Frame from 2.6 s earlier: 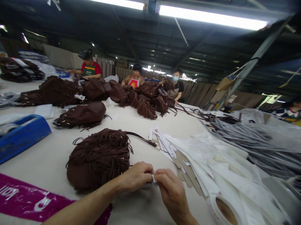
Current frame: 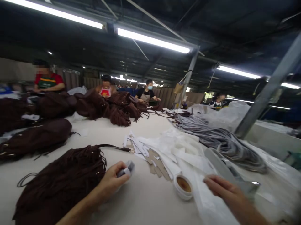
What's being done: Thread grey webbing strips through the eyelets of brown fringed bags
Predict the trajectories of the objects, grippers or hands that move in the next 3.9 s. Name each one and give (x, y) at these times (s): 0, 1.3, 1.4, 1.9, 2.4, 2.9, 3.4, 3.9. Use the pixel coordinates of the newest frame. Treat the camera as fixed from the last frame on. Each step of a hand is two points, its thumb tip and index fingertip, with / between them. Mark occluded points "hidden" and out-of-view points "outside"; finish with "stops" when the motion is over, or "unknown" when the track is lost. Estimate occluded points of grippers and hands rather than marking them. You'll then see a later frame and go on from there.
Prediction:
coiled strap in grey wrapping: (126, 171) (124, 175) (125, 176) (126, 173) (127, 174) (123, 177) (126, 177) (130, 174)
left hand: (127, 176)/(122, 176) (125, 175)/(122, 178) (126, 176)/(123, 180) (126, 177)/(127, 178) (126, 179)/(129, 178) (124, 188)/(128, 171) (127, 185)/(127, 175) (124, 179)/(130, 176)
right hand: (200, 177)/(204, 185) (125, 184)/(126, 182) (124, 184)/(128, 183) (125, 179)/(129, 175) (125, 182)/(127, 183) (128, 175)/(127, 180) (133, 177)/(134, 184) (134, 175)/(135, 182)

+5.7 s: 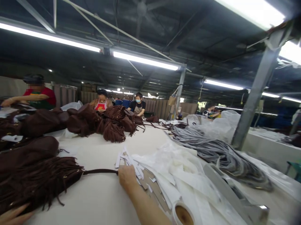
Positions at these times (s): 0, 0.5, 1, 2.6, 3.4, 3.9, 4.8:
brown fringed bag with buckle strap: (35, 184) (29, 192) stops
translucent white plastic sleeve: hidden hidden hidden hidden (143, 161) (144, 162) (146, 148)
right hand: (122, 174)/(120, 174) (144, 170)/(145, 171) (156, 168)/(155, 170) (144, 164)/(146, 166) (148, 165)/(145, 165) (148, 165)/(145, 160) (142, 143)/(145, 148)

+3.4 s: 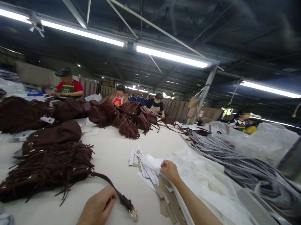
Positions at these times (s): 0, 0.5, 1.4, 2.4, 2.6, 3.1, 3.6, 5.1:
translucent white plastic sleeve: (158, 164) (159, 165) (170, 152) outside outside hidden outside outside
left hand: (111, 200)/(114, 205) (155, 184)/(158, 180) (161, 180)/(162, 173) outside outside unknown
right hand: (164, 170)/(160, 169) (164, 169)/(160, 164) (166, 147)/(168, 152) outside outside outside outside outside

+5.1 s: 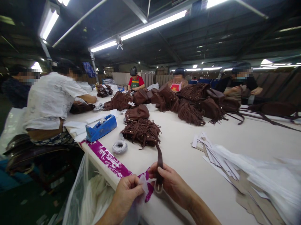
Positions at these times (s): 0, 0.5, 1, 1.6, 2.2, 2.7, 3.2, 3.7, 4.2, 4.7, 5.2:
translucent white plastic sleeve: (141, 191) (144, 198) (144, 199) (151, 198) (158, 191) (158, 193) (156, 194) (160, 199) (158, 195) (164, 190) (163, 171)
left hand: (147, 186)/(140, 192) (148, 193)/(139, 198) (151, 190)/(141, 195) (157, 181)/(158, 186) (159, 174)/(162, 177) (159, 172)/(161, 175) (158, 173)/(161, 176) (161, 182)/(162, 180) (161, 184)/(160, 185) (164, 180)/(164, 176) (161, 162)/(159, 156)
right hand: (157, 167)/(152, 170) (160, 171)/(158, 160) (155, 171)/(158, 157) (157, 170)/(156, 159) (159, 168)/(153, 166) (160, 166)/(156, 175) (161, 176)/(164, 179) (164, 183)/(167, 184) (161, 176)/(167, 179) (165, 166)/(170, 172) (163, 152)/(167, 156)

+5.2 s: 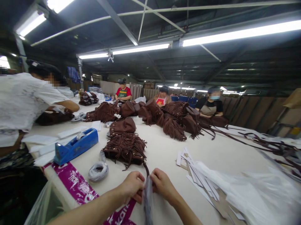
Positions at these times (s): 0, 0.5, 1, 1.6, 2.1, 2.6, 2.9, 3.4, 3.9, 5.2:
translucent white plastic sleeve: (149, 200) (149, 192) (149, 180) (156, 193) (161, 202) (162, 176) (166, 180) (173, 172) (166, 174) (157, 150)
left hand: (147, 189)/(145, 180) (146, 177)/(145, 173) (145, 171)/(144, 170) (148, 163)/(146, 166) (149, 159)/(149, 161) (149, 164)/(153, 159) (161, 180)/(170, 179) (165, 166)/(165, 171) (156, 161)/(159, 165) (156, 156)/(155, 164)
right hand: (150, 176)/(154, 179) (148, 167)/(152, 172) (147, 159)/(149, 162) (151, 154)/(151, 157) (159, 194)/(161, 202) (168, 197)/(171, 198) unknown

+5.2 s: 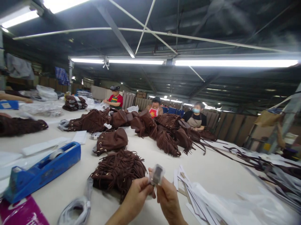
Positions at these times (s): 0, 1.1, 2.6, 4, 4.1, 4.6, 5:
translucent white plastic sleeve: (157, 175) (154, 188) (170, 217) (164, 210) (163, 208) (164, 212) (165, 212)
grey-brown cardboard strip: hidden hidden hidden (185, 210) outside outside outside
left hand: (156, 185)/(154, 196) (156, 192)/(157, 196) (160, 218)/(173, 209) (154, 204)/(162, 207) (155, 203)/(162, 206) (155, 206)/(162, 208) (159, 207)/(164, 208)
right hand: (154, 181)/(148, 174) (158, 192)/(152, 186) outside/(168, 197) (200, 212)/(199, 220) outside outside outside

